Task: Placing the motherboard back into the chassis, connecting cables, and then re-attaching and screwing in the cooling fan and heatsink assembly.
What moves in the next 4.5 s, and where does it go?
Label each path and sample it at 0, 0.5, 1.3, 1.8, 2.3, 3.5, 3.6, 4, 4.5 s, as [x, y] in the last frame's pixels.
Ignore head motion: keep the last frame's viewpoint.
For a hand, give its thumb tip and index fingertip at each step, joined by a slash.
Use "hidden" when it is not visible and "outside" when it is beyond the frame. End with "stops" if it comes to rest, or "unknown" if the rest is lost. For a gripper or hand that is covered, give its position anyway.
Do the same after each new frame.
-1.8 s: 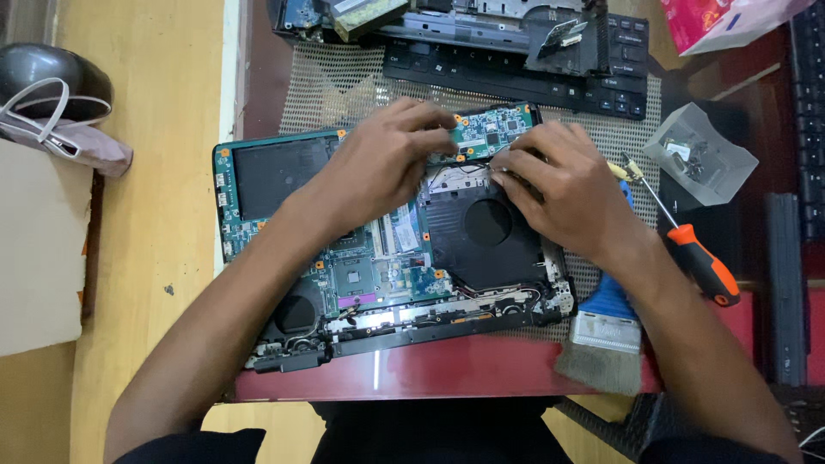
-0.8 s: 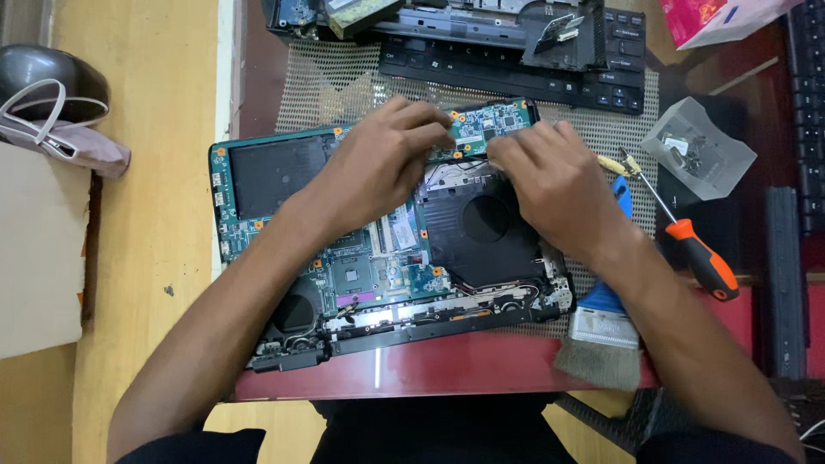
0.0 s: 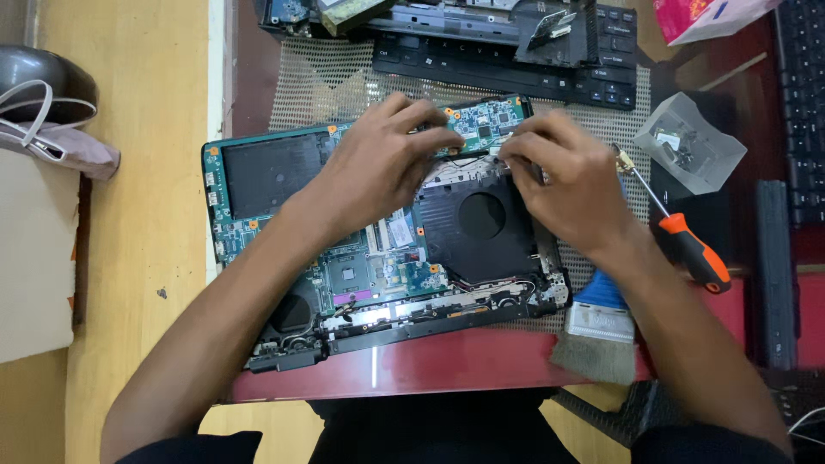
left hand: [434, 150]/[457, 147] [439, 155]/[446, 146] [453, 152]/[455, 125] [452, 153]/[460, 142] [455, 154]/[465, 138] [454, 144]/[466, 131] [454, 142]/[467, 136] [456, 147]/[471, 136] [449, 152]/[481, 138]
right hand: [509, 151]/[502, 148] [492, 141]/[480, 145] [467, 127]/[467, 132] [495, 127]/[491, 113] [494, 115]/[481, 107] [491, 117]/[482, 106] [492, 117]/[485, 103] [489, 133]/[490, 113] [490, 123]/[489, 112]

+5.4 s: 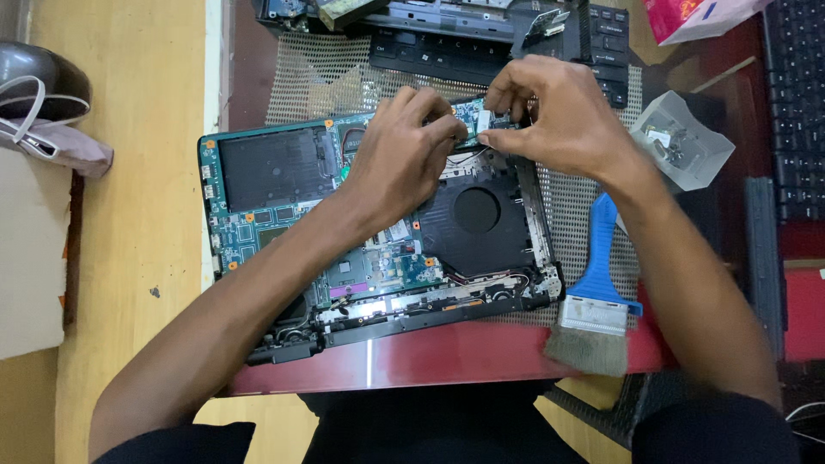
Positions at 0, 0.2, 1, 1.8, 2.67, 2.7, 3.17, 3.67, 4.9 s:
left hand: [458, 137]/[460, 135] [458, 136]/[461, 135] [438, 131]/[457, 102] [439, 135]/[465, 98] [439, 122]/[453, 108] [439, 123]/[453, 109] [446, 128]/[463, 118] [447, 134]/[472, 122] outside
right hand: [480, 137]/[490, 109] [483, 138]/[489, 111] [500, 76]/[486, 78] [490, 101]/[478, 96] [482, 140]/[474, 116] [482, 140]/[474, 115] [488, 117]/[480, 104] [488, 121]/[487, 107] [485, 129]/[476, 110]

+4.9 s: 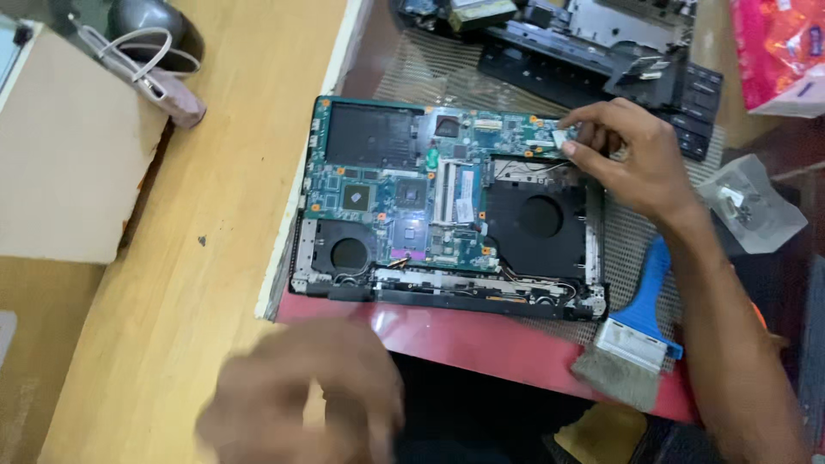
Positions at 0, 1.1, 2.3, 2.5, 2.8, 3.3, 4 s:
left hand: [373, 403]/[379, 415] [456, 282]/[423, 216] [389, 271]/[380, 244] [382, 257]/[377, 248] [374, 261]/[363, 261] [332, 266]/[340, 253] [314, 268]/[327, 250]
right hand: [568, 145]/[564, 127] [559, 215]/[539, 196] [685, 335]/[695, 316] [694, 331]/[706, 313] [685, 337]/[688, 326] [463, 321]/[455, 310] [381, 256]/[373, 252]

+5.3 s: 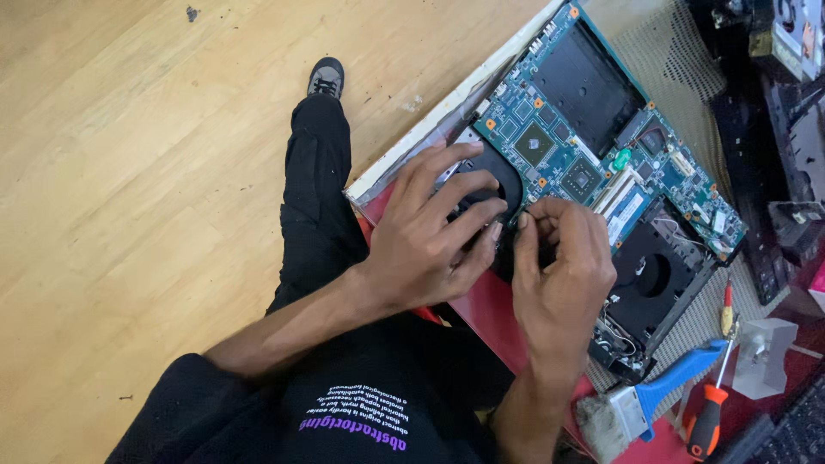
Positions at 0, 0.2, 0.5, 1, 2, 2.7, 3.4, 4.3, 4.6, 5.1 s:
left hand: [500, 221]/[502, 208] [499, 233]/[513, 222] [502, 234]/[503, 232] [507, 232]/[507, 226] [508, 257]/[527, 223] [506, 268]/[526, 220] [503, 254]/[524, 230] [536, 224]/[551, 214] [528, 236]/[540, 218] [530, 233]/[541, 211]
right hand: [528, 218]/[531, 218] [527, 218]/[531, 223] [530, 231]/[530, 225] [527, 229]/[530, 238] [556, 233]/[549, 208] [551, 234]/[545, 207] [560, 260]/[559, 225] [535, 276]/[528, 230] [536, 288]/[536, 258] [540, 293]/[532, 273]

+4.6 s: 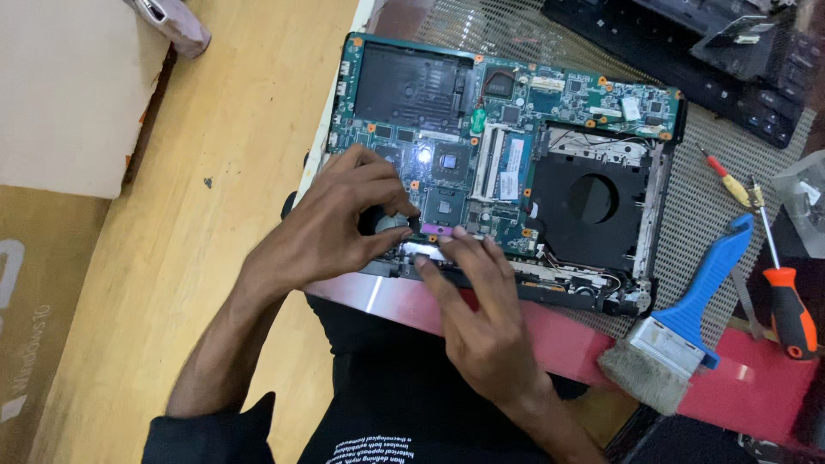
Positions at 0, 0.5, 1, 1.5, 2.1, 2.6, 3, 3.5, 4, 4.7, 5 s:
orange and black screwdriver: [781, 285] [781, 285] [781, 285] [781, 285] [781, 285] [781, 285] [781, 285] [810, 273] [816, 314] [759, 338] outside
small red and yellow screwdriver: [728, 179] [728, 179] [728, 179] [728, 179] [728, 179] [728, 179] [728, 179] [728, 179] [795, 174] [732, 176] [791, 228]
left hand: [414, 243]/[414, 222] [413, 239]/[416, 215] [397, 213]/[421, 208] [412, 211]/[402, 205] [416, 208]/[395, 214] [415, 207]/[388, 218] [388, 204]/[389, 205] [405, 247]/[405, 234] [757, 216]/[718, 175] [811, 184]/[775, 198] outside/[815, 238]
right hand: [445, 283]/[421, 260] [451, 286]/[430, 273] [457, 286]/[437, 272] [421, 284]/[413, 240] [425, 281]/[417, 239] [430, 281]/[412, 239] [757, 376]/[691, 324] [818, 290]/outside outside [802, 355]/[776, 317] [810, 361]/outside

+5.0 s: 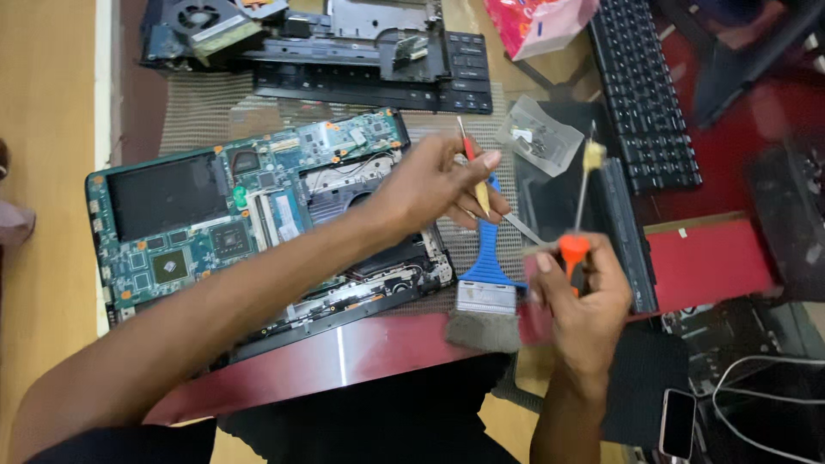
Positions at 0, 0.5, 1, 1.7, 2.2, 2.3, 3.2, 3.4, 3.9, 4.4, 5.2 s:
orange and black screwdriver: [574, 253] [543, 240] [523, 268] [598, 274] [593, 273] [592, 273] [596, 269] [585, 268] [478, 264] [458, 262] [264, 151]
small red and yellow screwdriver: [474, 170] [464, 146] [466, 162] [467, 180] stops
tiny screw: hidden hidden hidden hidden hidden hidden hidden hidden [284, 225] [269, 264] hidden
left hand: [500, 154]/[485, 171] [493, 146]/[477, 154] [471, 158]/[448, 148] [505, 98]/[503, 112] [518, 104]/[520, 108] [517, 105]/[520, 107] [537, 105]/[540, 95] [460, 136]/[454, 108] [285, 238]/[271, 211] [271, 267]/[263, 250] [103, 281]/[73, 250]
right hand: [536, 255]/[550, 249] [517, 244]/[533, 233] [512, 277]/[526, 257] [591, 271]/[598, 264] [587, 273]/[597, 266] [585, 273]/[595, 266] [590, 270]/[596, 259] [573, 273]/[586, 264] [463, 276]/[477, 250] [472, 276]/[465, 247] [248, 123]/[267, 104]

